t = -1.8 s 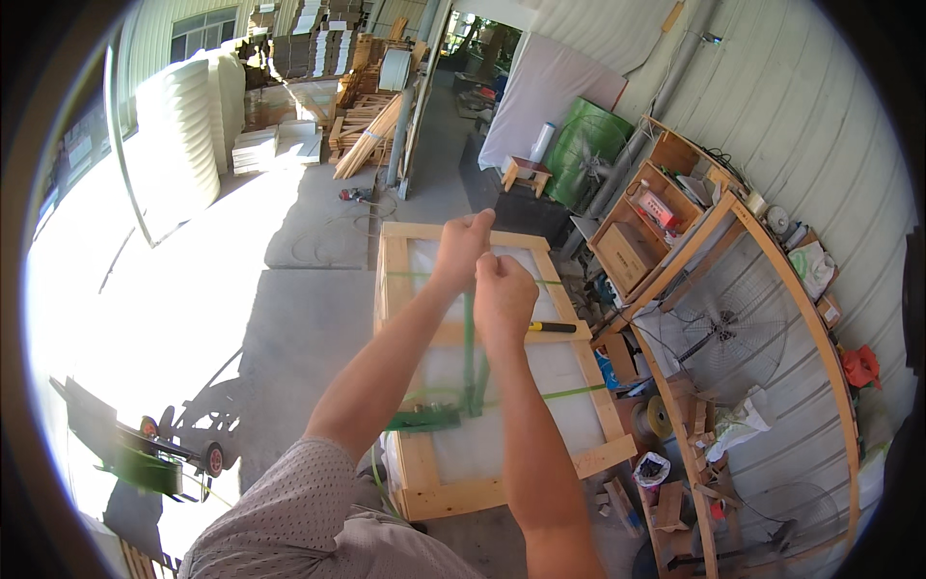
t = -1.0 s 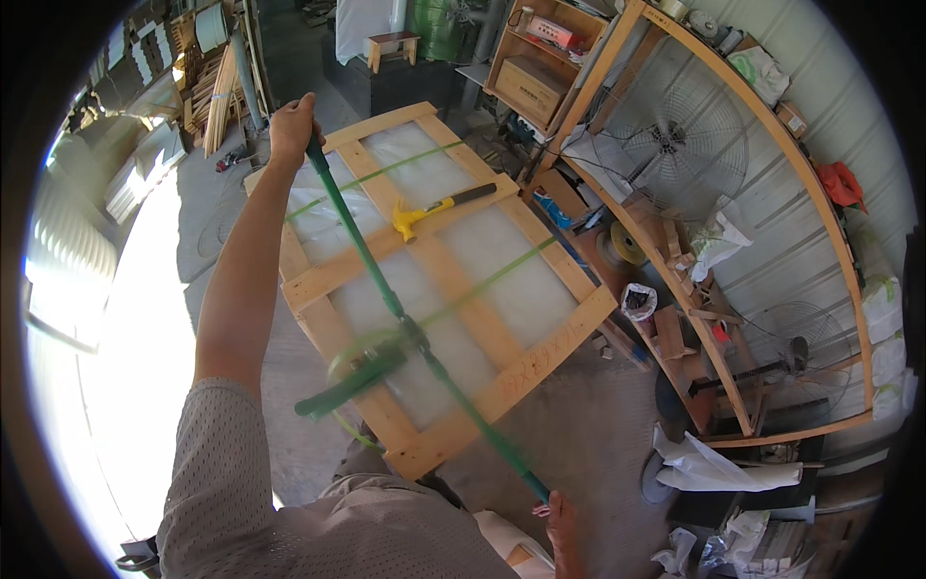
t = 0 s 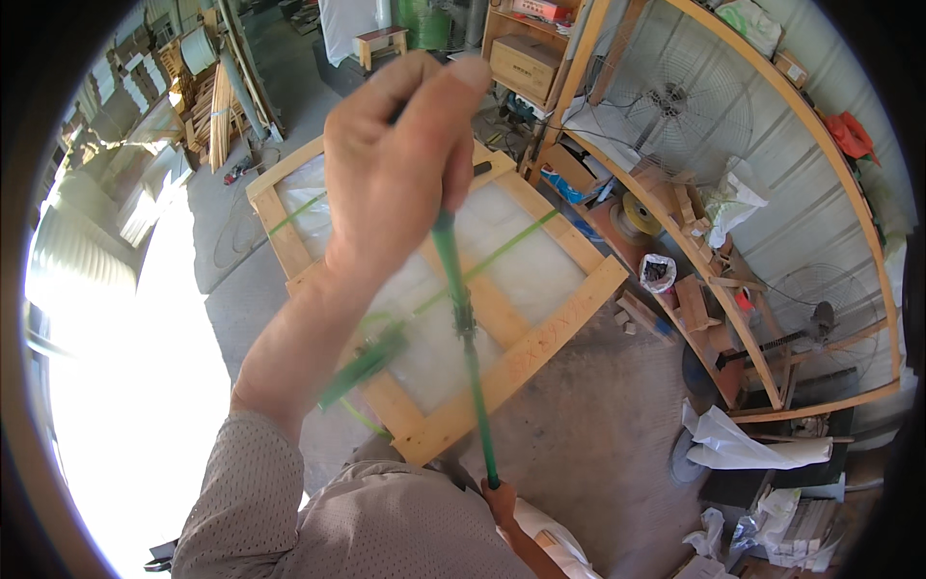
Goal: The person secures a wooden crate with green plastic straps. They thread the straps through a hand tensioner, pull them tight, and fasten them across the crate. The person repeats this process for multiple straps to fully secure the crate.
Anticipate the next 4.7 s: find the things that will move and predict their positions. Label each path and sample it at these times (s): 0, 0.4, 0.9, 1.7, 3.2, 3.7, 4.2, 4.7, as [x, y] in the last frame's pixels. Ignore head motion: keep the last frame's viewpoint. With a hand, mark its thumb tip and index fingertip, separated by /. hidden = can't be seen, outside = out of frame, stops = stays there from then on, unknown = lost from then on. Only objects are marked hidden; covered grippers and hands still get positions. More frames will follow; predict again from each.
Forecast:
green long-handled strap crimper: [464, 318] [495, 360] [512, 351] [498, 363] stops
green strap tensioner: [362, 366] [362, 366] [362, 366] [362, 366] [362, 366] [364, 359] [383, 370] [391, 379]
green plastic strap length: [362, 417] [362, 417] [362, 417] [339, 422] [363, 480] [398, 397] stops
left hand: [480, 81]/[453, 144] [535, 556]/[537, 542] [498, 512]/[502, 504] [368, 468]/[370, 465] [272, 358]/[271, 361] [331, 302]/[333, 298] [348, 293]/[353, 273] [345, 298]/[351, 276]
right hand: [482, 479]/[490, 484] [470, 477]/[478, 479] [446, 468]/[455, 470] [369, 469]/[383, 469] [343, 481]/[347, 486] [333, 381]/[365, 396] [350, 386]/[359, 402] [353, 401]/[361, 414]

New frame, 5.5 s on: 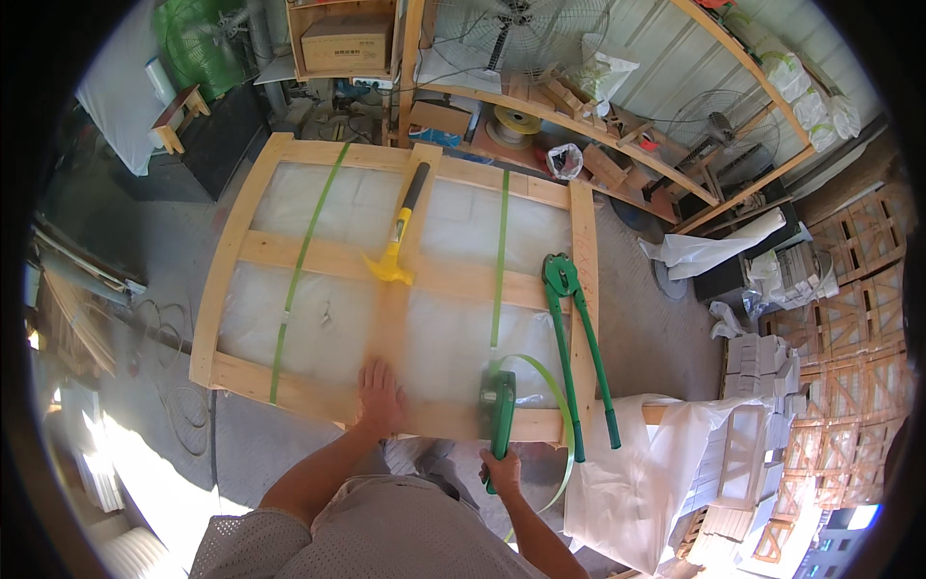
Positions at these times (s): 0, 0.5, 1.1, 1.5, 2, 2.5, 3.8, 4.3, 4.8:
green strap tensioner: [499, 413] [516, 401] [489, 431] [461, 417] [454, 410] [444, 419] [458, 424] [464, 427] [461, 440]
green plastic strap length: [567, 427] [567, 427] [567, 427] [567, 427] [567, 427] [567, 427] [544, 498] [577, 464] [521, 517]
left hand: [401, 392]/[391, 367] [396, 388]/[388, 366] [401, 385]/[389, 363] [436, 422]/[448, 435] [427, 451]/[414, 455] [406, 452]/[397, 446] [432, 464]/[420, 458] [421, 460]/[416, 448] [428, 471]/[417, 458]
right hand: [484, 452]/[490, 457] [527, 445]/[533, 446] [494, 481]/[486, 480] [460, 465]/[453, 456] [470, 480]/[464, 480] [479, 475]/[482, 480] [506, 451]/[510, 447] [504, 459]/[510, 449] [449, 441]/[433, 450]

